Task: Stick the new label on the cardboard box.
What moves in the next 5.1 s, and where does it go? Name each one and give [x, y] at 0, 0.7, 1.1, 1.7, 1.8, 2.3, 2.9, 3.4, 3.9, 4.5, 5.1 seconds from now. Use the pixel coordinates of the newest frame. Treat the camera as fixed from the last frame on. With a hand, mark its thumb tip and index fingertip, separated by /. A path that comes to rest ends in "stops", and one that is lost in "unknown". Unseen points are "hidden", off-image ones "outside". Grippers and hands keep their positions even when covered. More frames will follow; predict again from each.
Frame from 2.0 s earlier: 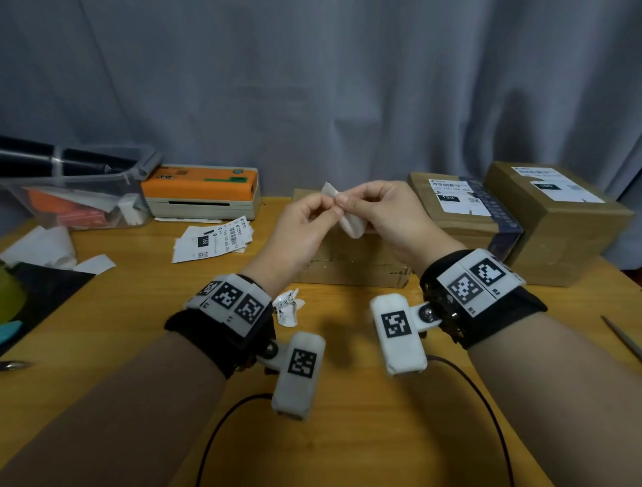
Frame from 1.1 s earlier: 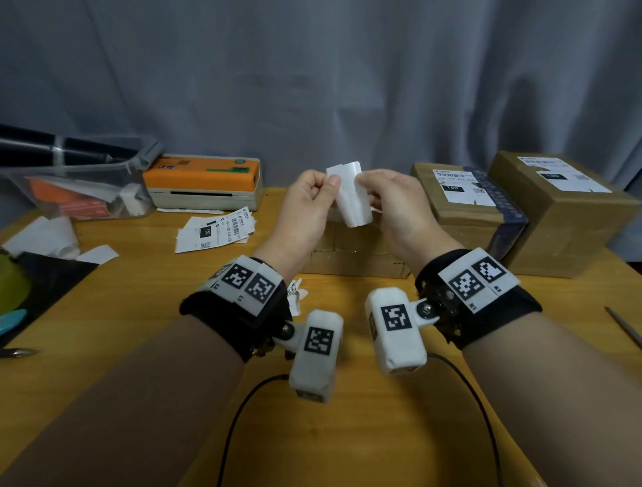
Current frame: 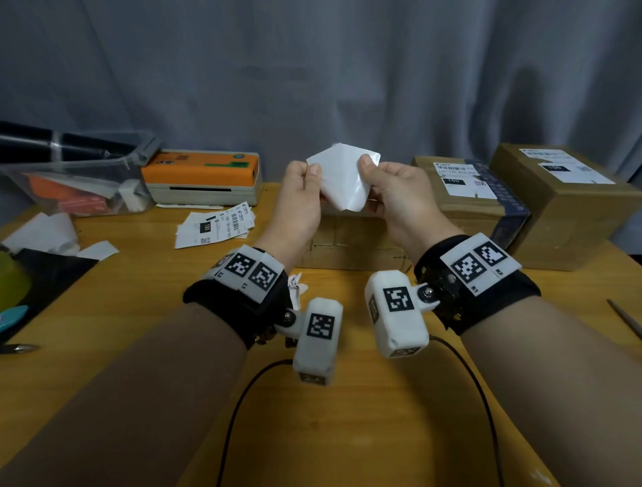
new white shipping label: [353, 179] [366, 164] [363, 164] [363, 165] [364, 162] [363, 165] [357, 163] [416, 139] [401, 169] [390, 156] [396, 116]
white label backing paper: [329, 173] [341, 158] [333, 160] [317, 165] [310, 163] [292, 170] [282, 173] [181, 186] [257, 297] [258, 303] [258, 309]
left hand: [313, 161]/[320, 170] [347, 164]/[348, 168] [325, 154]/[331, 172] [292, 156]/[296, 178] [282, 156]/[288, 176] [257, 163]/[264, 182] [244, 171]/[254, 188] [165, 175]/[171, 189] [273, 285]/[262, 279] [370, 171]/[360, 160] [350, 130]/[340, 146]
right hand: [359, 158]/[352, 175] [361, 164]/[357, 174] [364, 160]/[364, 172] [376, 158]/[373, 165] [380, 156]/[378, 164] [388, 153]/[389, 169] [391, 150]/[399, 163] [440, 138]/[440, 151] [420, 143]/[429, 132] [401, 123]/[428, 108] [415, 140]/[412, 139]

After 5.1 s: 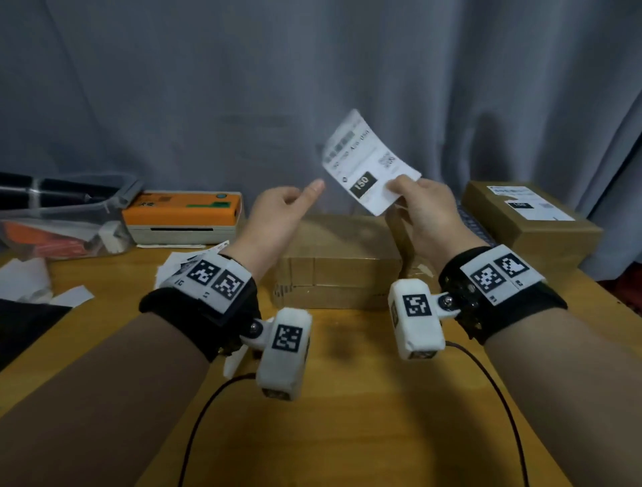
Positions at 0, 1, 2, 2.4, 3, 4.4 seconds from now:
new white shipping label: [366, 165] [333, 205] [334, 240] [335, 243] [332, 244] [342, 251]
plain brown cardboard box: [338, 259] [326, 266] [328, 280] stops
left hand: [322, 180]/[316, 191] [281, 158]/[308, 201] [312, 228]/[299, 231] [318, 234]/[301, 236] [319, 236]/[301, 237] [329, 256]/[326, 240]
right hand: [385, 186]/[382, 185] [348, 218]/[359, 220] [352, 243]/[372, 223] [355, 246]/[374, 225] [341, 277]/[334, 249] [355, 265]/[364, 219]

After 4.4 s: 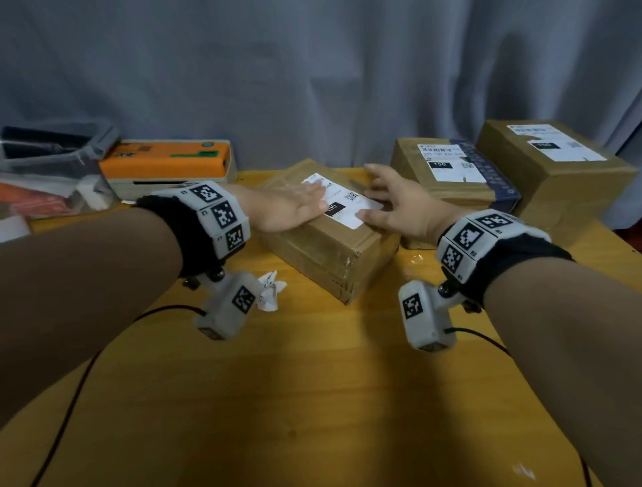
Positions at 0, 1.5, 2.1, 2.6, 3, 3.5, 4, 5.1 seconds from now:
new white shipping label: [341, 201] [337, 202] [339, 203] [326, 204] [326, 204] [330, 202] [634, 152] outside
plain brown cardboard box: [327, 231] [327, 231] [327, 231] [316, 226] [327, 237] [317, 218] outside outside
left hand: [326, 205]/[324, 189] [319, 177]/[325, 164] [319, 186]/[329, 171] [283, 169]/[281, 158] [315, 171]/[277, 167] [323, 215]/[301, 202] [563, 188]/[528, 144] outside
right hand: [356, 215]/[365, 164] [359, 200]/[357, 180] [351, 200]/[354, 199] [344, 202]/[352, 178] [345, 212]/[368, 187] [369, 215]/[384, 200] outside outside

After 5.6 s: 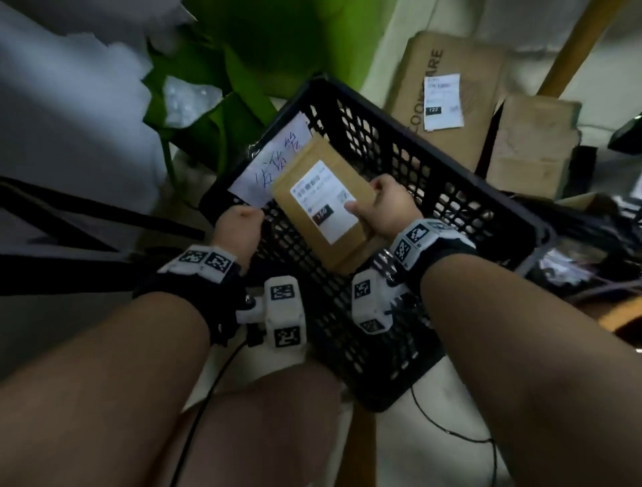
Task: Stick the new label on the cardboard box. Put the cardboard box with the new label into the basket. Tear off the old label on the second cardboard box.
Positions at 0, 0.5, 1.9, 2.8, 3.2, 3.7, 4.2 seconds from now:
new white shipping label: [325, 201] [296, 230] hidden hidden hidden hidden hidden
plain brown cardboard box: [327, 205] [296, 228] [236, 293] [236, 293] hidden hidden hidden
left hand: [263, 215]/[259, 228] [246, 217]/[252, 218] unknown
right hand: [345, 200]/[368, 187] [328, 227]/[335, 216] outside/[130, 374] unknown

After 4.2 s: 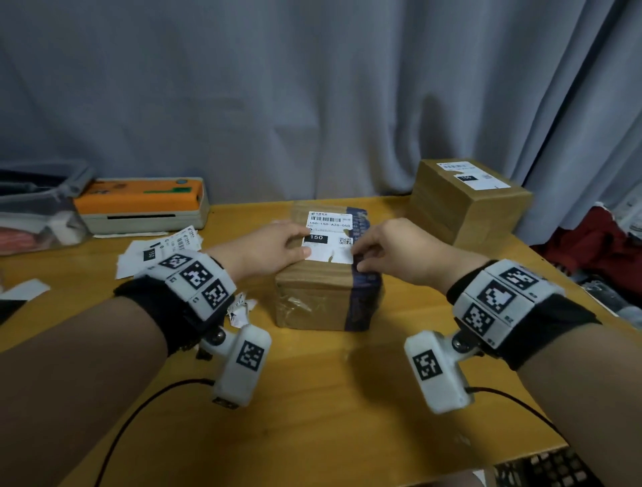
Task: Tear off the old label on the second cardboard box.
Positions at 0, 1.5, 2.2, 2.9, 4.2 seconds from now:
left hand: [315, 249]/[311, 226] [335, 258]/[331, 226] [335, 257]/[332, 230] [331, 251]/[336, 226] [332, 252]/[334, 225]
right hand: [359, 266]/[351, 253] [351, 242]/[356, 246] [348, 246]/[353, 250] [340, 245]/[352, 248] [348, 252]/[352, 250]

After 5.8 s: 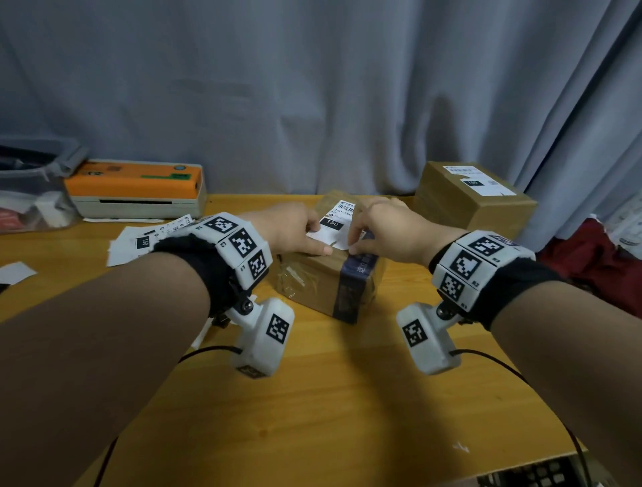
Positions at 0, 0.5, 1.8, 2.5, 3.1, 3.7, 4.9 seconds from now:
cardboard box with blue tape: [330, 263] [334, 263] [343, 262] [336, 261] [331, 260] [369, 284] [361, 284]
old white shipping label: [336, 224] [339, 226] [361, 218] [353, 220] [350, 219] [352, 238] [348, 243]
left hand: [332, 248]/[317, 230] [335, 250]/[330, 222] [360, 235]/[347, 230] [345, 220]/[334, 219] [343, 208]/[339, 215] [346, 277]/[343, 246] [342, 277]/[340, 239]
right hand: [347, 247]/[348, 242] [347, 247]/[346, 237] [357, 253]/[370, 217] [350, 256]/[373, 244] [351, 259]/[366, 241] [345, 262]/[365, 258] [349, 259]/[360, 258]

